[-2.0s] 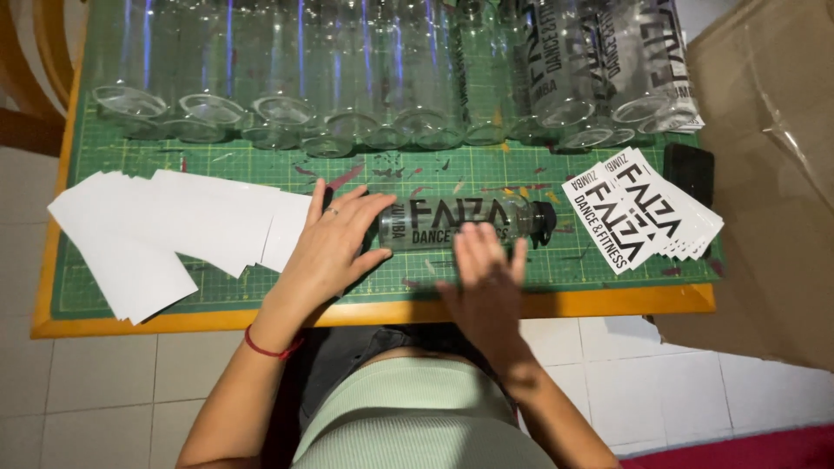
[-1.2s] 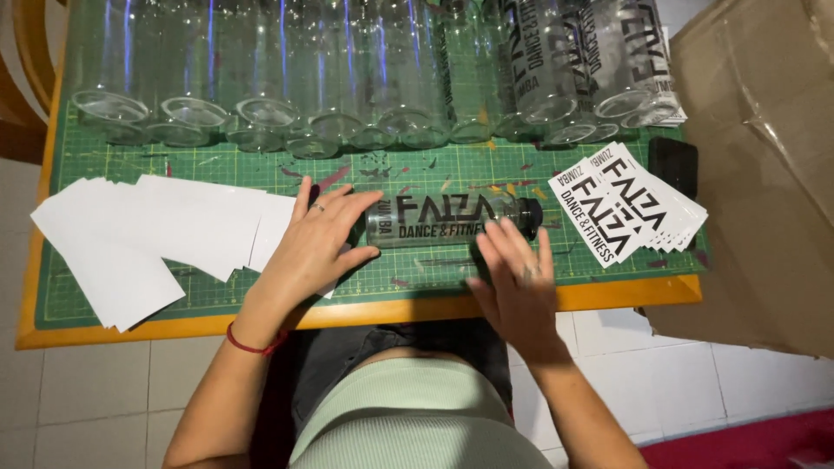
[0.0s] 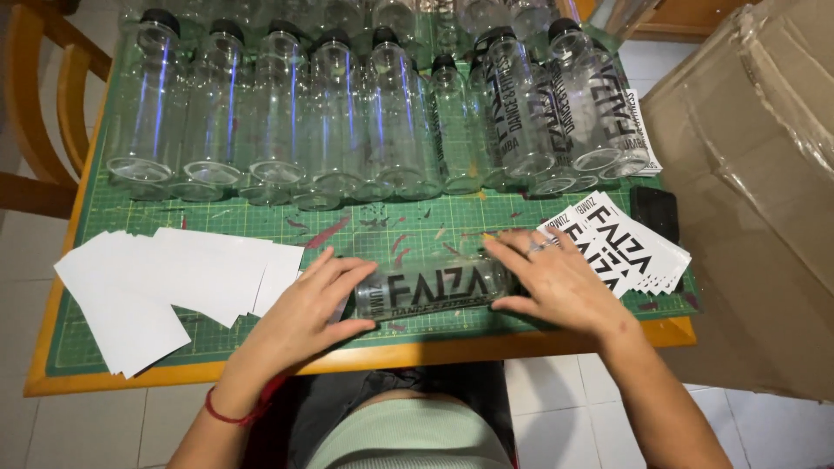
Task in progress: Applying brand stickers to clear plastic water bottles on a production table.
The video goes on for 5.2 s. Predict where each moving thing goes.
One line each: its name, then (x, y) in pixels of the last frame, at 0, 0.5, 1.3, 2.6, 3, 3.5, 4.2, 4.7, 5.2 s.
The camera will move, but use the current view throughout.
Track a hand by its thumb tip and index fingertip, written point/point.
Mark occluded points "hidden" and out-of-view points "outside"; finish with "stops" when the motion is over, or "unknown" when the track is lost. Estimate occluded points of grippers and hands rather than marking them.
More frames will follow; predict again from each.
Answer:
clear bottle with black cap and FAIZA label: (430, 289) (417, 295) (470, 193) (469, 103) stops
plain clear bottle with black cap: (401, 113) (401, 113) (401, 113) (401, 113) (401, 113) (394, 116) (416, 166) (452, 265) (441, 280)
left hand: (375, 328)/(377, 266) (351, 338)/(351, 275) (448, 327)/(436, 271) (409, 326)/(405, 293) (410, 327)/(405, 294) (410, 329)/(407, 299) (391, 326)/(375, 255) (397, 313)/(420, 265) (378, 313)/(414, 266)
right hand: (493, 307)/(488, 246) (475, 305)/(465, 247) (437, 301)/(506, 240) (457, 173)/(484, 112) (407, 190)/(430, 131) (389, 183)/(384, 158) (410, 272)/(440, 255) (593, 288)/(607, 275) (579, 282)/(613, 256)

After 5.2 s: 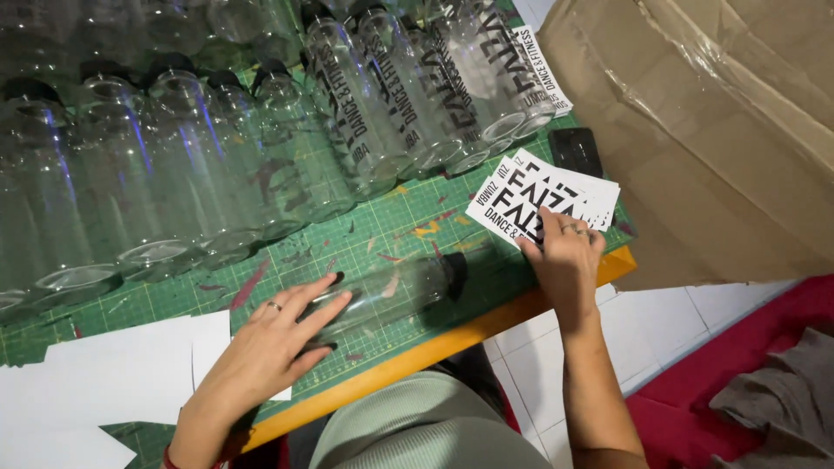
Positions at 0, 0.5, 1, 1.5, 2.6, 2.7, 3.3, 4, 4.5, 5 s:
plain clear bottle with black cap: (380, 297) (378, 302) (378, 305) (372, 306) (367, 321) stops
black-and-white FAIZA sticker: (517, 216) (512, 218) (512, 218) (473, 241) (396, 225) (396, 224) stops
left hand: (327, 351)/(347, 294) (328, 359)/(329, 291) (329, 362)/(321, 293) (357, 320)/(339, 263) (391, 302)/(379, 237) (394, 302)/(378, 238) (401, 302)/(377, 233) (400, 305)/(377, 237) stops
right hand: (520, 245)/(544, 212) (513, 239)/(535, 202) (518, 227)/(535, 205) (504, 236)/(498, 229) (377, 259)/(382, 248) (378, 257)/(383, 248) (379, 251)/(381, 244) stops

